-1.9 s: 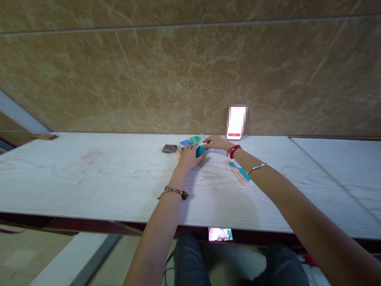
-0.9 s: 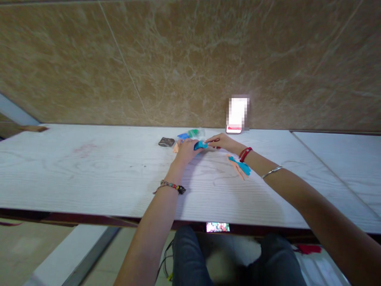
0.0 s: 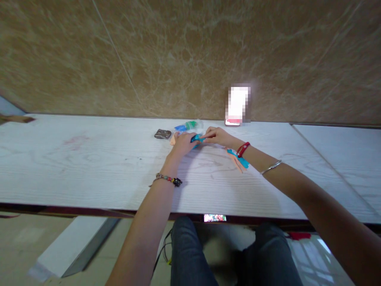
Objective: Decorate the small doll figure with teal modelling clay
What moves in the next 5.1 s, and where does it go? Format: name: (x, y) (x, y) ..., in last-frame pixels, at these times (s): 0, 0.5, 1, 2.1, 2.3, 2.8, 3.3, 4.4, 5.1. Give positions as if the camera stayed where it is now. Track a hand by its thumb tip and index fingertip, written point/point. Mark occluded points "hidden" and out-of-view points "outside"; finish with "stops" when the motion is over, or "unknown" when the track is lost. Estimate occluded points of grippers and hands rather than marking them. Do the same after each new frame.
left hand: (198, 141)/(197, 138) (197, 141)/(197, 138) (197, 142)/(198, 139) (199, 142)/(199, 140) (199, 142)/(200, 140) (199, 144)/(201, 141) (200, 140)/(202, 137) (200, 138)/(202, 132) (201, 137)/(202, 132)
right hand: (202, 143)/(199, 139) (203, 145)/(200, 144) (204, 147)/(200, 145) (207, 146)/(202, 143) (208, 150)/(201, 146) (207, 150)/(204, 148) (208, 151)/(203, 145) (208, 149)/(206, 141) (206, 142)/(206, 141)

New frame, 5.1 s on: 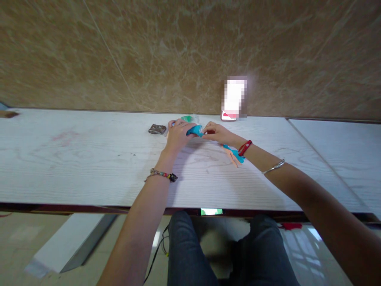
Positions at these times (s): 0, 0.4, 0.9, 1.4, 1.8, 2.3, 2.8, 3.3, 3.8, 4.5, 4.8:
left hand: (196, 132)/(197, 127) (195, 132)/(195, 127) (196, 134)/(196, 129) (195, 133)/(194, 128) (197, 137)/(197, 134) (199, 140)/(197, 136) (197, 136)/(195, 131) (198, 134)/(195, 130) (195, 133)/(195, 128) (195, 133)/(194, 128) (198, 134)/(195, 134)
right hand: (201, 137)/(202, 136) (202, 140)/(201, 137) (202, 139)/(203, 137) (210, 130)/(213, 129) (200, 131)/(203, 132) (203, 143)/(206, 144) (202, 141)/(202, 142) (204, 139)/(204, 143) (201, 139)/(205, 142) (202, 134)/(203, 135) (202, 137)/(198, 133)

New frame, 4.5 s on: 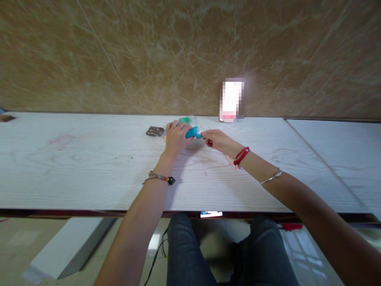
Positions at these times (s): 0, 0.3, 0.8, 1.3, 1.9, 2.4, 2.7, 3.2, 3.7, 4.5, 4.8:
plastic bag of teal clay: (192, 133) (192, 134) (192, 140) (194, 143) (195, 144) (195, 143) (195, 143) (196, 143) (190, 136) (184, 134) (185, 132)
small piece of teal clay: hidden hidden hidden hidden hidden hidden hidden (212, 131) (240, 114) (256, 117) (263, 116)
left hand: (193, 134)/(192, 130) (196, 136)/(193, 135) (197, 142)/(193, 143) (200, 144)/(194, 145) (201, 147)/(194, 147) (201, 146)/(196, 145) (199, 146)/(195, 144) (202, 145)/(199, 141) (195, 137)/(193, 136) (204, 140)/(207, 133) (206, 126)/(208, 131)
right hand: (200, 135)/(201, 136) (199, 138)/(196, 134) (196, 147)/(196, 141) (202, 147)/(200, 144) (202, 147)/(200, 146) (205, 147)/(209, 149) (205, 147)/(208, 148) (210, 135)/(211, 137) (238, 114)/(241, 115) (255, 115)/(256, 114) (263, 113)/(264, 113)

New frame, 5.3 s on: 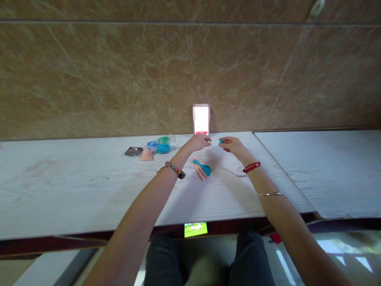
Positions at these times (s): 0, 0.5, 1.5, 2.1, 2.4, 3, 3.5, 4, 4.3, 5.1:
small piece of teal clay: (222, 142) (209, 152) (204, 152) (201, 153) (207, 152) hidden hidden hidden (217, 153) hidden
left hand: (210, 144)/(212, 142) (200, 143)/(202, 136) (187, 145)/(191, 144) (186, 146)/(191, 145) (186, 145)/(190, 145) (187, 147)/(191, 147) stops
right hand: (219, 145)/(217, 142) (210, 150)/(209, 153) (207, 153)/(205, 153) (202, 153)/(198, 154) (206, 152)/(204, 152) (212, 157)/(207, 154) (214, 156)/(207, 154) (215, 156)/(208, 152) (218, 156)/(212, 150) (215, 158)/(209, 153)

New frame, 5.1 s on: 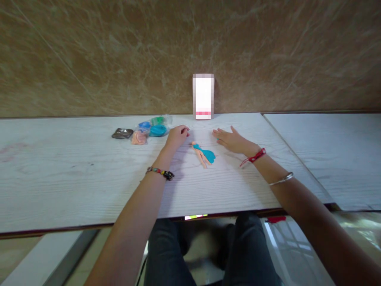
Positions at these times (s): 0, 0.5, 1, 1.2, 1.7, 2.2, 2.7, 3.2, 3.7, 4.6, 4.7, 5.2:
small piece of teal clay: hidden hidden (223, 142) (218, 138) (217, 140) (216, 143) (215, 137) (214, 136) (213, 136) (214, 142) (214, 142) (214, 145)
left hand: (186, 132)/(191, 132) (186, 132)/(191, 133) (185, 132)/(190, 132) (193, 130)/(196, 131) (200, 126)/(203, 132) (184, 128)/(187, 134) (203, 132)/(204, 135) (213, 136)/(213, 138) (213, 135)/(213, 137) (191, 136)/(193, 138) (189, 131)/(191, 136) (184, 128)/(186, 133)
right hand: (219, 144)/(211, 138) (219, 144)/(210, 139) (222, 144)/(218, 141) (218, 139)/(214, 135) (217, 137)/(213, 139) (217, 143)/(214, 144) (215, 138)/(213, 135) (214, 138)/(212, 135) (214, 137)/(210, 138) (215, 146)/(215, 147) (213, 145)/(213, 147) (215, 146)/(211, 148)

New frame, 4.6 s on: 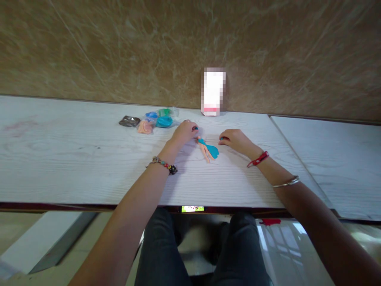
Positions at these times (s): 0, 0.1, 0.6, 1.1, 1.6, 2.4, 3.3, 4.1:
left hand: (196, 130)/(197, 132) (195, 124)/(196, 130) (190, 121)/(192, 126) (188, 121)/(192, 124) (188, 122)/(191, 124) (189, 122)/(192, 126) stops
right hand: (219, 141)/(219, 142) (217, 141)/(217, 143) (219, 142)/(215, 143) (224, 145)/(215, 139) (225, 146)/(217, 139) (223, 137)/(217, 136) (224, 148)/(218, 138) (221, 153)/(215, 143)

